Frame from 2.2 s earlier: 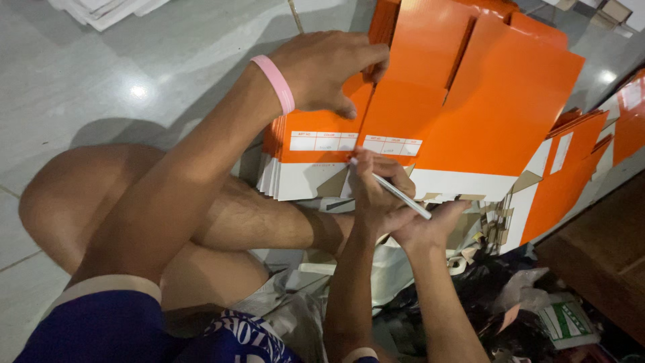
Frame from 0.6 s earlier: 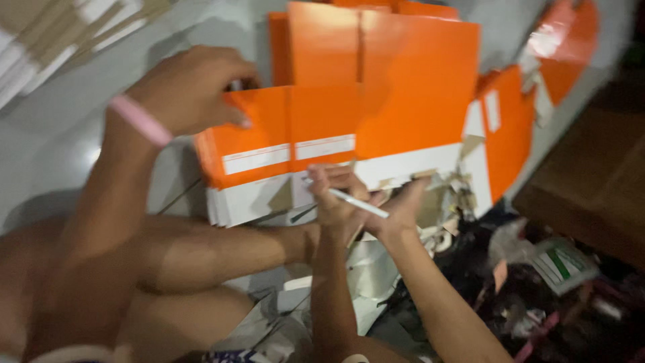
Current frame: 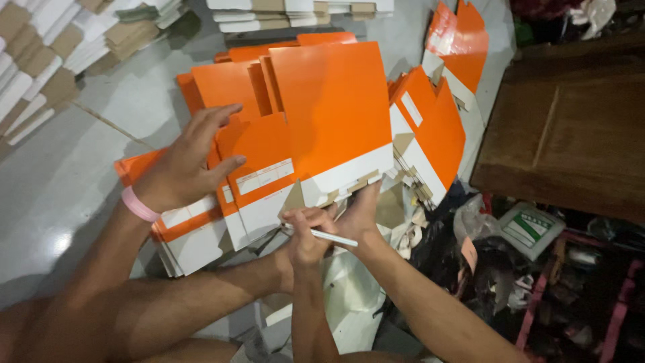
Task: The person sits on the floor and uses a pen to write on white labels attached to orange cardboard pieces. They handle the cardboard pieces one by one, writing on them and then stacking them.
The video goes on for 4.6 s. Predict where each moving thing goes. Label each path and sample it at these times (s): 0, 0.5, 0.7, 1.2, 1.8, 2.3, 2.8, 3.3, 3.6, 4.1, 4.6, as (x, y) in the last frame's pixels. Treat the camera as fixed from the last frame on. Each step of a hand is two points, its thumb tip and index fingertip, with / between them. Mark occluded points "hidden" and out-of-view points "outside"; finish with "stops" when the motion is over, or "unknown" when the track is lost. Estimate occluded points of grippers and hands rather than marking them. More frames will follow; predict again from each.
white pen: (322, 235) (296, 233) (267, 221) (263, 212) (254, 215) (267, 209) (246, 211) (246, 210) (244, 211) (248, 208) (259, 206)
bundle of orange cardboard pieces: (312, 136) (306, 121) stops
left hand: (239, 165)/(236, 111) (212, 178)/(210, 116) (214, 180)/(206, 119) (203, 180)/(181, 136) (194, 178)/(183, 145) (205, 164)/(197, 124) (199, 170)/(189, 132) stops
right hand: (311, 210)/(361, 163) (367, 164)/(347, 155) (370, 164)/(328, 161) (374, 162)/(341, 159) (370, 159)/(343, 156) (231, 189)/(240, 201) (203, 195)/(217, 203) (204, 193)/(218, 201) (203, 195)/(217, 202) (208, 195)/(218, 200) (334, 161)/(298, 159)

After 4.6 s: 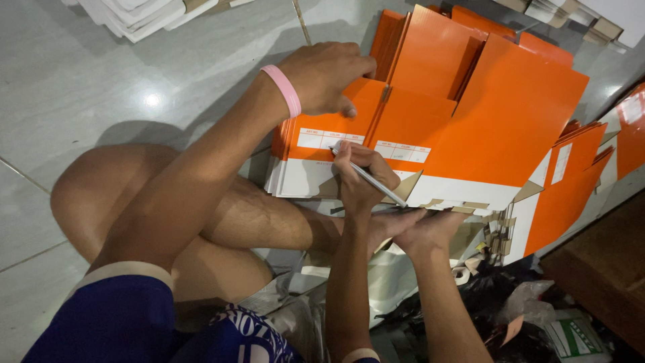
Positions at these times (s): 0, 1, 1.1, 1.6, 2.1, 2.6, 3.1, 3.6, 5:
white pen: (370, 178) (378, 183) (378, 183) (383, 185) (378, 184) (388, 190) (390, 190) (390, 186) (403, 216)
orange cardboard piece: (333, 135) (333, 135) (333, 135) (333, 135) (333, 135) (333, 135) (333, 135) (334, 136) (373, 139)
left hand: (349, 119)/(362, 78) (351, 121)/(364, 82) (351, 122)/(364, 83) (350, 122)/(364, 84) (351, 123)/(365, 84) (351, 121)/(365, 80) (351, 120)/(361, 79) (350, 118)/(361, 77) (382, 89)/(397, 36)
right hand: (479, 186)/(433, 158) (473, 191)/(431, 164) (471, 190)/(432, 164) (471, 192)/(437, 165) (470, 190)/(433, 165) (476, 191)/(434, 166) (475, 190)/(431, 167) (479, 189)/(435, 164) (451, 186)/(430, 174)

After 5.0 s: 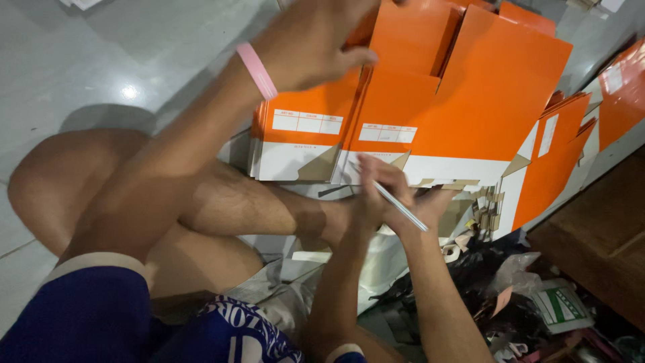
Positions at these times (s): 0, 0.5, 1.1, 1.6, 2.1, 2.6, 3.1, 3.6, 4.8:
white pen: (391, 199) (352, 166) (354, 165) (360, 165) (358, 164) (360, 165) (363, 164) (362, 164) (373, 171)
left hand: (367, 63)/(381, 5) (335, 77)/(337, 56) (336, 77)/(337, 56) (337, 76)/(338, 55) stops
right hand: (439, 167)/(418, 155) (461, 169)/(416, 142) (456, 169)/(416, 143) (453, 167)/(412, 143) (456, 168)/(414, 143) (453, 170)/(415, 145) (458, 172)/(415, 146) (455, 167)/(412, 142) (454, 166)/(416, 146)

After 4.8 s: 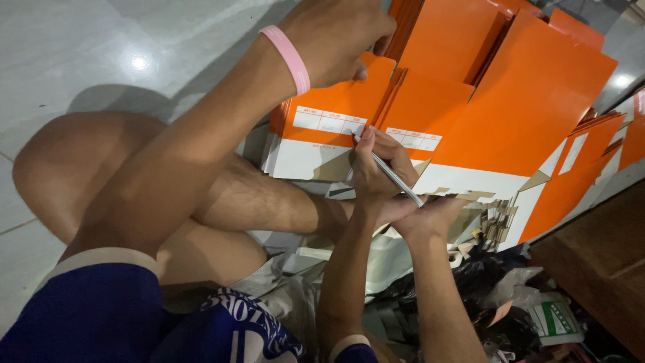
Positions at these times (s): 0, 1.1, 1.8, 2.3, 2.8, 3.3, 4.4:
white pen: (389, 171) (449, 195) (491, 182) (466, 189) (460, 171) (466, 198) (459, 214)
bundle of orange cardboard pieces: (501, 106) (501, 106) (493, 123) (458, 120) (432, 112) (408, 116) (406, 137)
orange cardboard piece: (333, 116) (335, 114) (351, 110) hidden hidden hidden hidden
left hand: (362, 73)/(369, 49) (367, 74)/(375, 42) (337, 93)/(338, 41) (311, 61)/(306, 34) (327, 68)/(300, 28) (290, 26)/outside (319, 69)/(299, 34)
right hand: (476, 174)/(436, 149) (461, 163)/(440, 162) (488, 171)/(505, 173) (454, 184)/(490, 176) (463, 161)/(491, 170) (466, 187)/(470, 181) (461, 199)/(460, 183)

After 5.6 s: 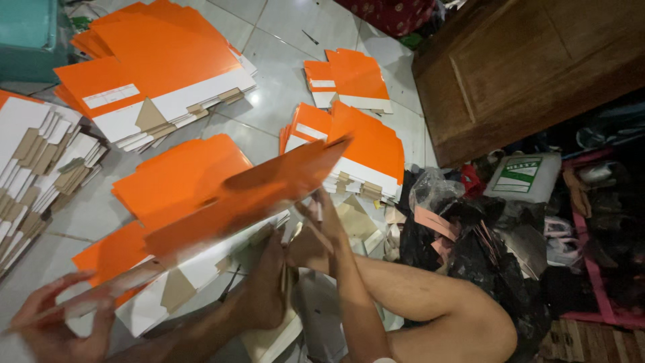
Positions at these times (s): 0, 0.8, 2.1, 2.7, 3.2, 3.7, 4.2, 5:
white pen: (313, 209) hidden (289, 219) (287, 235) (272, 235) (271, 220) (263, 204) (270, 222)
bundle of orange cardboard pieces: (217, 217) (210, 240) (155, 223) hidden hidden outside outside outside
stack of orange cardboard pieces: (171, 192) (171, 192) (171, 192) (171, 192) (171, 192) (171, 192) (171, 192) (171, 221)
left hand: (284, 283)/(281, 233) (118, 303)/(93, 291) (287, 288)/(301, 254) (276, 227)/(316, 241) (261, 240)/(308, 241) (219, 250)/(274, 240) (220, 255)/(270, 249) (209, 244)/(222, 230)
right hand: (303, 206)/(305, 183) (277, 214)/(299, 186) (276, 210)/(289, 187) (265, 220)/(243, 198) (244, 217)/(230, 201) (243, 198)/(233, 183) (239, 193)/(239, 178) (261, 214)/(272, 197)

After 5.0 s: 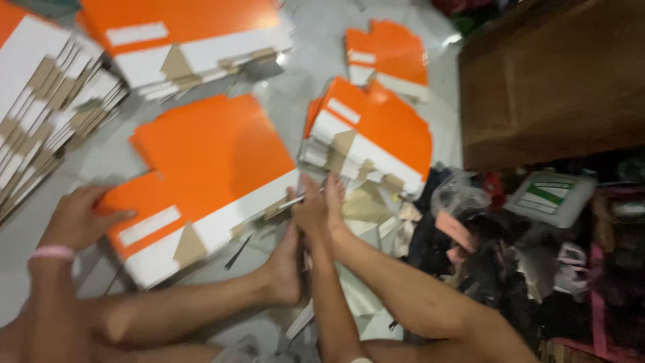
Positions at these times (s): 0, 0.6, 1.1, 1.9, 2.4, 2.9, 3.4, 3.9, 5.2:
white pen: (297, 200) (296, 199) (266, 207) (256, 216) (246, 222) (246, 223) (246, 220) (251, 220) (252, 217)
stack of orange cardboard pieces: (207, 182) (232, 165) (216, 156) (202, 161) (197, 162) (195, 163) stops
left hand: (247, 209)/(257, 199) (161, 201)/(146, 177) (153, 192)/(139, 174) (152, 202)/(130, 181) stops
right hand: (290, 190)/(303, 175) (314, 173)/(282, 181) (318, 157)/(308, 165) (307, 166)/(306, 172) (297, 168)/(286, 175) (293, 170)/(287, 177) (291, 170)/(282, 175) (297, 170)/(295, 176) (295, 170)/(282, 175)

